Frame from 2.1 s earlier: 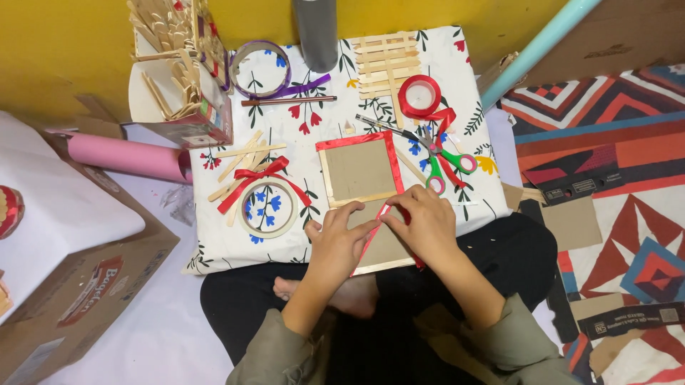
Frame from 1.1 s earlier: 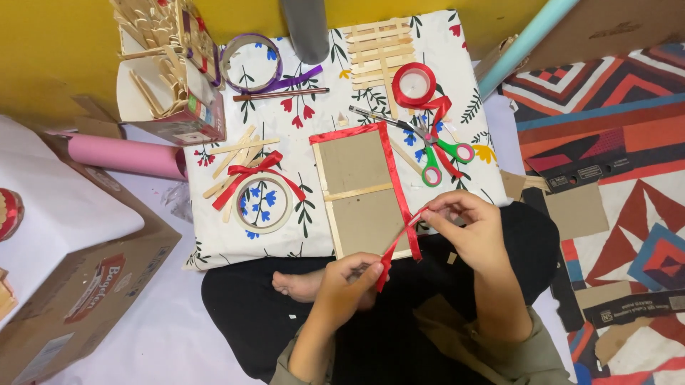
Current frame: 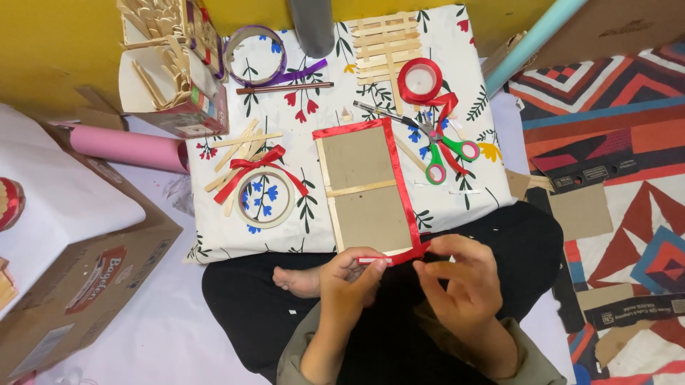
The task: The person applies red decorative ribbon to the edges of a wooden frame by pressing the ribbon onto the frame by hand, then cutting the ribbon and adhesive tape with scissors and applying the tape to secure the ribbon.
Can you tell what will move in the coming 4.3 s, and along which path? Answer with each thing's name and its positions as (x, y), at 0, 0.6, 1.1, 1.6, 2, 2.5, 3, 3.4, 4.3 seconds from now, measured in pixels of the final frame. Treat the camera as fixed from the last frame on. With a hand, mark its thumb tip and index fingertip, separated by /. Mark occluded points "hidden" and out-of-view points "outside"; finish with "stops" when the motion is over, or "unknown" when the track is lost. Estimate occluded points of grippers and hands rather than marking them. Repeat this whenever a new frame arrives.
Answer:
short red ribbon strip: (398, 258) (395, 274) (405, 273) (400, 266) (407, 264) stops
left hand: (380, 264)/(380, 258) (393, 284)/(385, 289) (385, 276)/(367, 264) (393, 279)/(375, 265) (396, 282)/(378, 269) stops
right hand: (416, 267)/(432, 267) (394, 278)/(411, 266) (411, 292)/(454, 314) (401, 281)/(441, 291) stops

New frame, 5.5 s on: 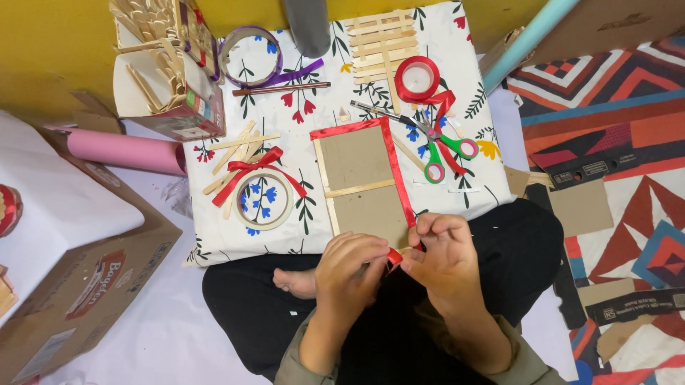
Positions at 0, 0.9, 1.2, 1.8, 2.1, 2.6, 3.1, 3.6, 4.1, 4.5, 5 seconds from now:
short red ribbon strip: (394, 258) (381, 244) (381, 246) (379, 259) (376, 262) (360, 240) (344, 254) (362, 268) stops
left hand: (386, 257)/(383, 251) (380, 262)/(385, 247) (379, 261)/(386, 247) (375, 269)/(383, 257) (378, 264)/(383, 250) (357, 235)/(356, 233) (364, 254)/(366, 247) (379, 261)/(380, 248) stops
right hand: (405, 269)/(434, 230) (388, 251)/(387, 238) (391, 250)/(386, 241) (476, 164)/(476, 160) (453, 202)/(452, 178) (378, 257)/(376, 256) (379, 266)/(386, 262) (381, 257)/(386, 248) (386, 256)/(383, 250) (381, 253)/(382, 244) (381, 253)/(382, 244)

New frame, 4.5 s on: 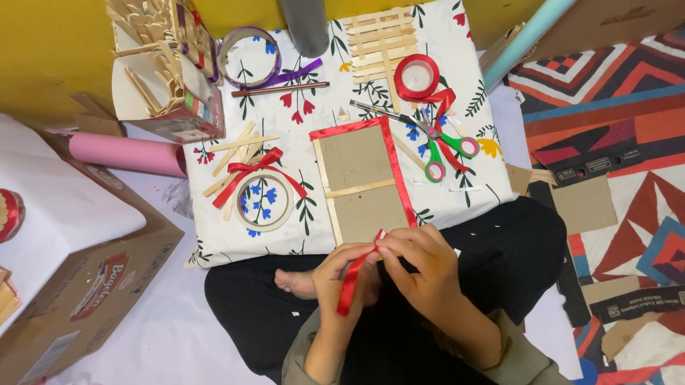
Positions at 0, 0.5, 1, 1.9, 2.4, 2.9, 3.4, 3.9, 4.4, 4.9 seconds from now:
short red ribbon strip: (356, 266) (357, 266) (352, 263) (351, 253) (383, 251) (384, 280) (384, 270) (393, 273) (386, 250) (387, 255)
left hand: (374, 259)/(375, 249) (376, 262)/(377, 249) (375, 257)/(377, 249) (362, 251)/(371, 247) (320, 248)/(330, 236) (389, 272)/(392, 256) (387, 264)/(387, 254) (390, 269)/(391, 263) (386, 266)/(386, 256) (386, 264)/(387, 257)
right hand: (381, 254)/(381, 244) (381, 254)/(382, 245) (383, 254)/(380, 248) (389, 260)/(389, 253) (410, 251)/(412, 247) (405, 255)/(402, 254) (394, 264)/(414, 266) (402, 247)/(421, 231) (394, 261)/(392, 250) (395, 263)/(390, 253)

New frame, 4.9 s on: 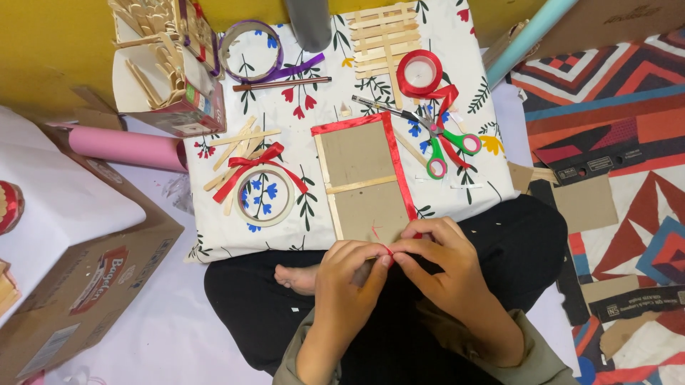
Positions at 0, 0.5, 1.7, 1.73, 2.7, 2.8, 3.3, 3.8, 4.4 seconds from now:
short red ribbon strip: (389, 251) (392, 252) (394, 250) (393, 249) (397, 256) (399, 256) (392, 268) (415, 249) (406, 254)
left hand: (387, 260)/(388, 253) (391, 259)/(390, 252) (383, 259)/(385, 256) (382, 259)/(383, 255) (396, 260)/(397, 261) (398, 259)/(398, 259) (381, 267)/(370, 228) (354, 241)/(370, 236) (366, 244)/(359, 233)
right hand: (396, 259)/(392, 250) (400, 250)/(396, 248) (418, 236)/(411, 236) (416, 242)/(410, 235) (433, 251)/(425, 234) (427, 258)/(419, 244) (417, 274)/(415, 269) (436, 254)/(435, 252) (450, 247)/(450, 246)

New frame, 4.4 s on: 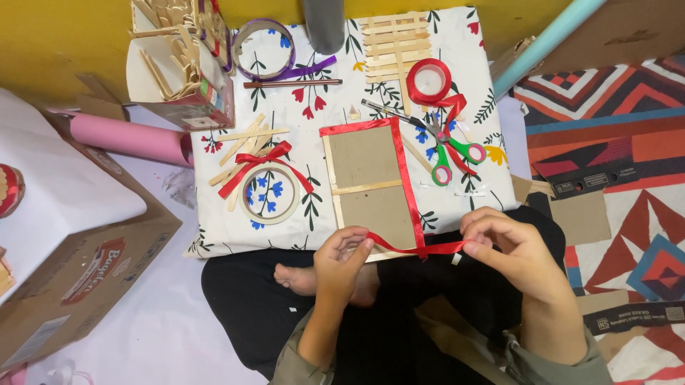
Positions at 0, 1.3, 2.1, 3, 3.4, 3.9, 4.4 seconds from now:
short red ribbon strip: (415, 251) (374, 188) stops
left hand: (375, 240)/(367, 229) (339, 202)/(341, 191) (337, 201)/(340, 192) (340, 202)/(342, 195) stops
right hand: (461, 246)/(460, 244) (417, 182)/(417, 181) (414, 185)/(416, 183) (413, 185)/(416, 183) (409, 194)/(412, 183) (416, 186)/(417, 183) (415, 187)/(417, 185)

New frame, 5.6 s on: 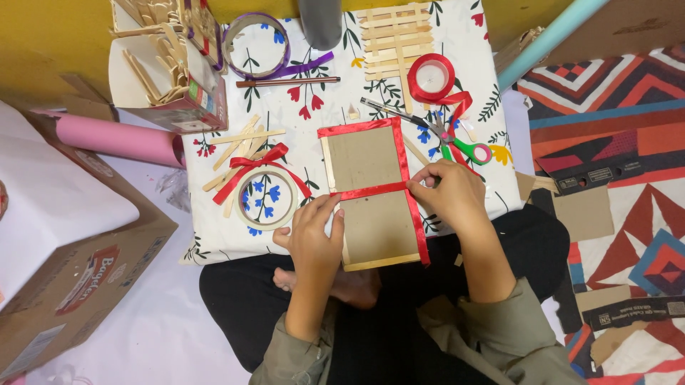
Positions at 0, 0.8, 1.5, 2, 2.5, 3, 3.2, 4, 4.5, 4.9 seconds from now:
short red ribbon strip: (371, 191) (367, 189) (365, 190) (367, 190) (366, 191) (367, 190) (366, 189) (366, 190) (361, 193) (350, 196)
left hand: (341, 209)/(338, 195) (330, 209)/(332, 192) (330, 209)/(328, 190) (331, 209)/(328, 190) (327, 209)/(328, 194) (321, 205)/(325, 187) (315, 205)/(322, 188) (334, 200)/(328, 189) (326, 202)/(322, 196) (327, 201)/(323, 199)
right hand: (413, 187)/(418, 186) (409, 189)/(394, 184) (380, 197)/(376, 179) (416, 186)/(405, 188) (417, 183)/(402, 190) (418, 184)/(402, 190) (418, 184)/(401, 190) (415, 188)/(401, 191) (392, 188)/(375, 195) (375, 187)/(360, 198)

